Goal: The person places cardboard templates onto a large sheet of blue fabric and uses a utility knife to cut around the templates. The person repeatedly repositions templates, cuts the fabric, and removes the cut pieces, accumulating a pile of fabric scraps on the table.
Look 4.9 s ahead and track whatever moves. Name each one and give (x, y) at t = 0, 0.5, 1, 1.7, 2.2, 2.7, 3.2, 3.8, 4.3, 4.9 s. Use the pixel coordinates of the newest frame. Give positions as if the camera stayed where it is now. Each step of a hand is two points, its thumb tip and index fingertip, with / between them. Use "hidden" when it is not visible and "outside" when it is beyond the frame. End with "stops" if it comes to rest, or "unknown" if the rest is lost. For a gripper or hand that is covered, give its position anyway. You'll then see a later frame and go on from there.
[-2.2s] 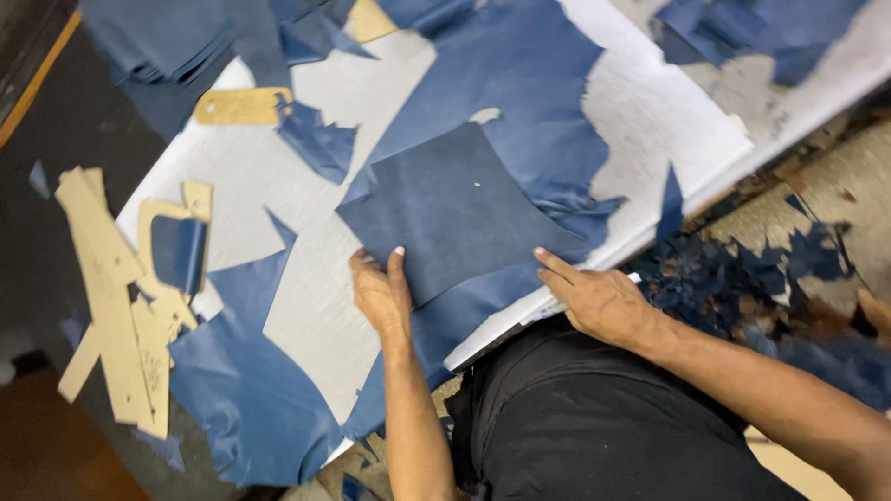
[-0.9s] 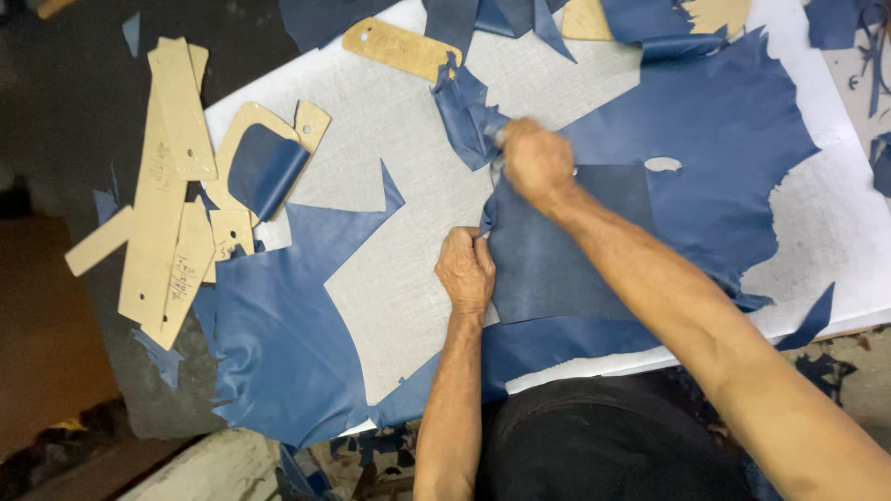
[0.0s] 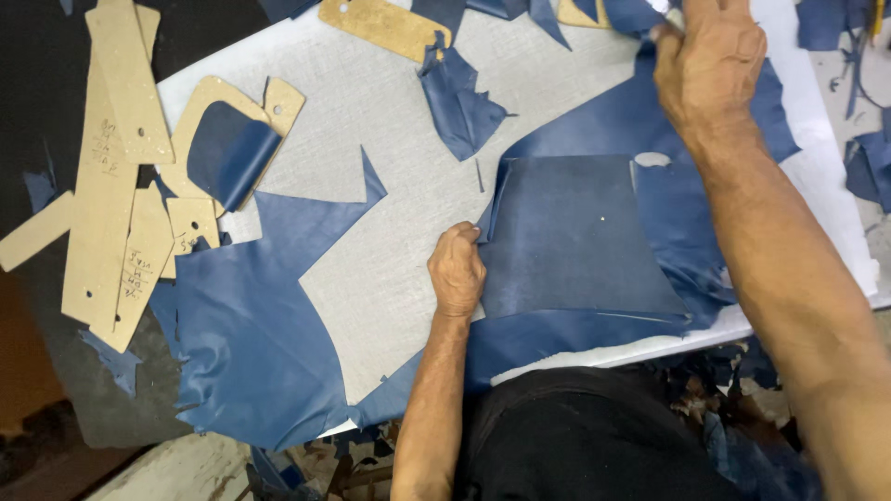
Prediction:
utility knife: (660, 7) (622, 173) (638, 148) (554, 299) (546, 296) (610, 307) (665, 185) (640, 122) (636, 105) (626, 118)
large blue fabric sheet: (262, 334) (267, 354) (256, 342) (245, 340) (245, 340) (241, 336) (232, 331) (257, 285) (288, 185) (234, 237)
wide blue fabric panel with curved sides: (578, 237) (474, 262) (429, 229) (430, 231) (443, 225) (440, 215) (420, 226) outside outside outside
left hand: (466, 238)/(472, 232) (389, 255)/(396, 250) (358, 275)/(329, 271) (378, 299)/(352, 288) (381, 293)/(349, 277) (370, 286)/(352, 276) (340, 264)/(342, 264) outside outside outside
right hand: (667, 44)/(665, 6) (633, 147)/(628, 123) (649, 148)/(637, 127) (537, 307)/(558, 296) (527, 310)/(550, 291) (589, 307)/(597, 306) (648, 189)/(657, 187) (642, 116)/(652, 108) (625, 96)/(647, 83) (622, 109)/(630, 99)

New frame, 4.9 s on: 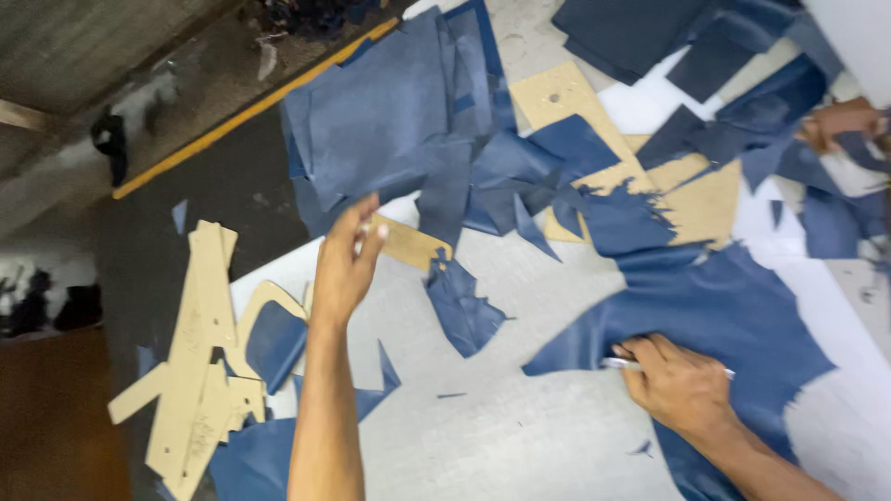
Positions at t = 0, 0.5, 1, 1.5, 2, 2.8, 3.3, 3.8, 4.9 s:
utility knife: (624, 365) (836, 419) outside outside (657, 435) (678, 418) (589, 235) hidden outside
large blue fabric sheet: (258, 459) outside outside outside outside outside outside outside outside
wide angular cardboard template: (574, 111) (574, 111) (574, 111) (574, 111) (574, 111) (581, 147) (586, 167) hidden outside
left hand: (381, 229)/(369, 199) outside outside outside (454, 486)/(432, 466) outside outside outside outside
right hand: (620, 354)/(626, 348) (777, 420)/(781, 408) outside outside (631, 450)/(672, 432) (666, 417)/(679, 411) (566, 256)/(622, 226) unknown

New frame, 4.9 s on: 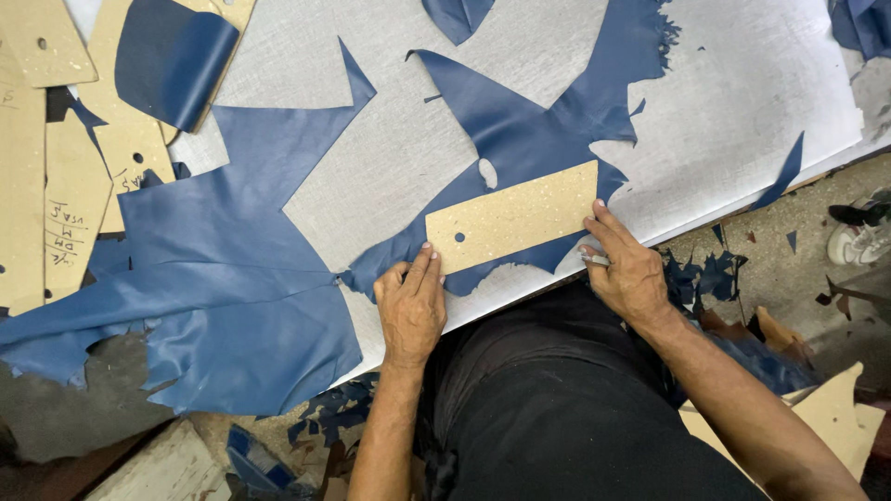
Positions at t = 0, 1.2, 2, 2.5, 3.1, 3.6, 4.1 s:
utility knife: (596, 259) (597, 171) (614, 232) (475, 275) (463, 298) (479, 255) (640, 232)
wide angular cardboard template: (512, 217) (505, 228) (506, 230) (533, 222) (531, 195) (543, 197) (550, 202)
left hand: (439, 278)/(433, 255) (516, 292)/(493, 245) (579, 234)/(595, 190) (482, 213)/(498, 211) (480, 203)/(505, 196) (449, 230)/(516, 189) (458, 222)/(523, 196)
right hand: (584, 253)/(588, 223) (605, 181)/(581, 164) (610, 239)/(613, 229) (473, 279)/(481, 269) (469, 313)/(466, 299) (479, 276)/(465, 258) (654, 247)/(654, 223)

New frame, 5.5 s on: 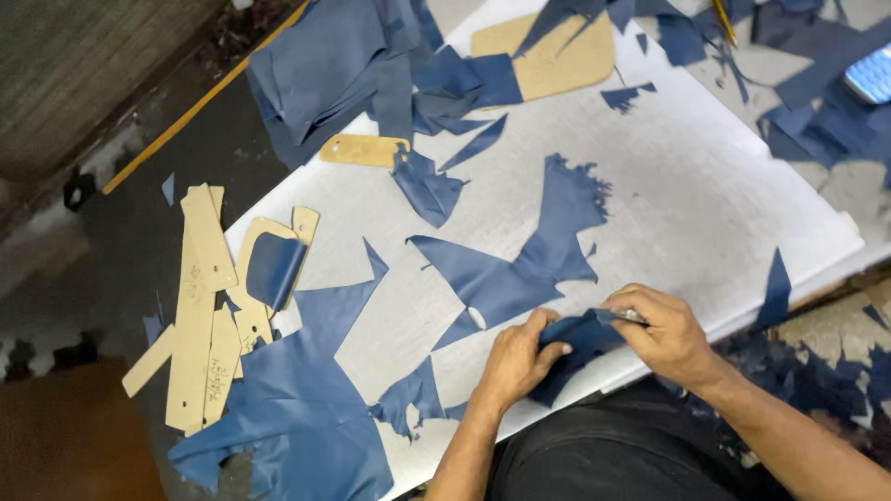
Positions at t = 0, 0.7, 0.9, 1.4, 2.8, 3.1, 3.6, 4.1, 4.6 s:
utility knife: (626, 317) (525, 211) (499, 183) (563, 129) (549, 123) (576, 191) (561, 192) (567, 200) (489, 192)
angular blue fabric strip: (578, 345) (492, 189) (483, 171) (497, 173) hidden hidden hidden hidden hidden
angular blue fabric strip: (466, 79) (425, 37) (444, 81) (510, 174) hidden hidden hidden hidden hidden
ragged blue fabric offcut: (522, 271) (522, 271) (522, 271) (522, 271) (522, 271) (491, 267) (493, 272) (510, 290) (477, 250)
left hand: (562, 348)/(548, 334) (436, 228)/(420, 217) (470, 208)/(432, 169) (476, 241)/(470, 237) (349, 298)/(349, 290) (407, 329)/(397, 322) (433, 307)/(423, 319) (473, 336)/(453, 327) (453, 319)/(441, 317)
right hand: (608, 317)/(604, 300) (491, 83)/(488, 77) (509, 164)/(503, 153) (556, 136)/(557, 128) (538, 141)/(547, 132) (563, 210)/(584, 196) (551, 212)/(569, 207) (556, 210)/(563, 204) (494, 192)/(492, 181)

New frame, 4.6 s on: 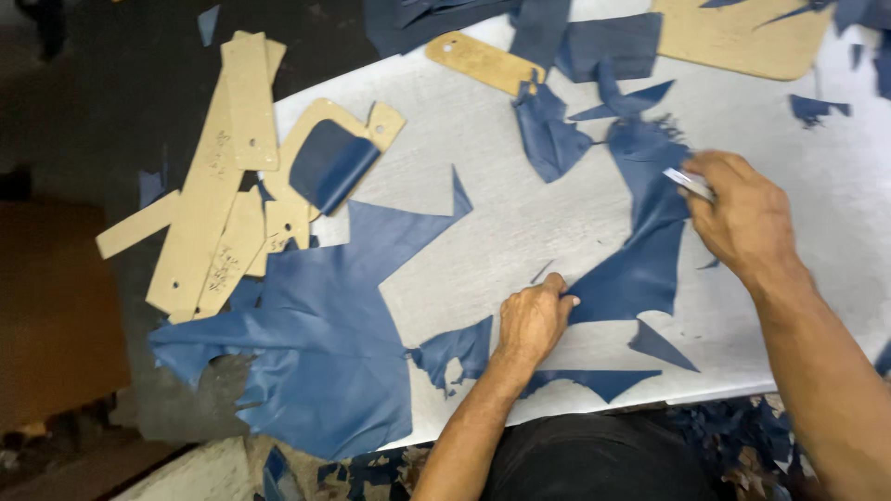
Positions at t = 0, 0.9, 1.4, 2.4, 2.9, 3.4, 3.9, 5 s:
utility knife: (689, 184) (665, 233) (659, 227) (632, 247) (618, 257) (616, 305) (508, 330) (627, 287)
small rounded yellow cardboard template: (484, 64) (438, 75) (544, 299) (535, 280) (555, 284) (562, 281) (580, 276) (467, 250)
ragged blue fabric offcut: (647, 244) (588, 248) (590, 229) (606, 195) stops
left hand: (578, 301)/(561, 293) (421, 90)/(423, 67) (573, 335)/(560, 299) (606, 331)/(548, 288) (612, 321)/(586, 272) (539, 301)/(569, 274) (544, 280)/(586, 259) (486, 287)/(484, 264)
right hand: (696, 187)/(700, 173) (666, 235)/(672, 234) (664, 229)/(670, 226) (568, 263)/(544, 249) (627, 267)/(625, 255) (615, 325)/(618, 311) (511, 341)/(511, 328) (635, 294)/(647, 283)

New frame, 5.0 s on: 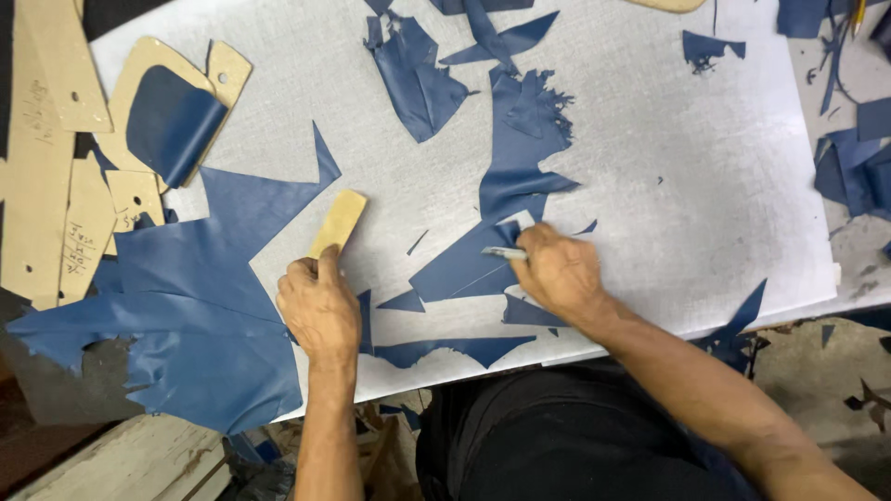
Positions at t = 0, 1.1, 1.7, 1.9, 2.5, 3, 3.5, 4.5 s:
utility knife: (507, 253) (595, 93) (411, 304) (386, 325) (618, 198) (593, 193) (639, 185) (639, 161)
small rounded yellow cardboard template: (334, 230) (316, 258) (316, 258) (316, 258) (316, 258) (316, 258) (316, 258) (513, 219)
ragged blue fabric offcut: (522, 146) (411, 268) (362, 296) (356, 300) (506, 218) (514, 211) (564, 223) (518, 190)
small rounded blue fabric strip: (462, 264) (614, 61) (634, 77) stops
left hand: (352, 270)/(345, 247) (405, 257)/(396, 265) (334, 317)/(318, 317) (330, 320)/(324, 319) (435, 266)/(424, 235) (487, 288)/(458, 278) (529, 308)/(495, 236) (527, 273)/(514, 230)
right hand: (513, 261)/(527, 248) (617, 88)/(610, 71) (415, 310)/(405, 272) (400, 313)/(384, 303) (585, 205)/(585, 203) (579, 199)/(595, 197) (632, 185)/(649, 191) (645, 166)/(651, 167)

